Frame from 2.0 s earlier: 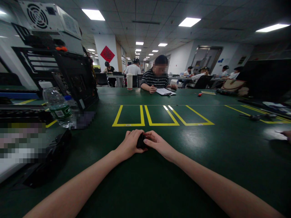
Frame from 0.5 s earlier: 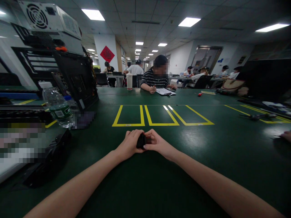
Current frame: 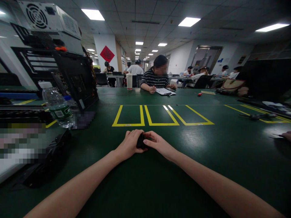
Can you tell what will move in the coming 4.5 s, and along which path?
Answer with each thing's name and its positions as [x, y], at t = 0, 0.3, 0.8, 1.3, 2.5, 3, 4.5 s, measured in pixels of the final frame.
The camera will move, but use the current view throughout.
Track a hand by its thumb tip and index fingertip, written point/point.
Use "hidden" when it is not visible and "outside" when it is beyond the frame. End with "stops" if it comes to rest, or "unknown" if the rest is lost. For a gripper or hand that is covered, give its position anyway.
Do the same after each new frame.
right hand: [146, 141]/[144, 136] [146, 144]/[145, 137] [146, 146]/[145, 137] [146, 141]/[145, 136] [146, 142]/[144, 137] [146, 142]/[144, 136] [146, 148]/[145, 137]

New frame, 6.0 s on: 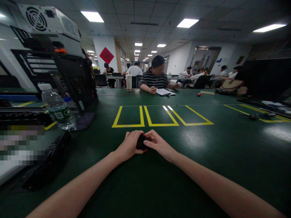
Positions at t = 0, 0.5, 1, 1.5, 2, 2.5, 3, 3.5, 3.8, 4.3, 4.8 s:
right hand: [146, 142]/[145, 137] [145, 147]/[146, 138] [147, 140]/[146, 136] [143, 141]/[142, 138] [145, 142]/[143, 138] [144, 147]/[144, 139] [145, 142]/[143, 138] stops

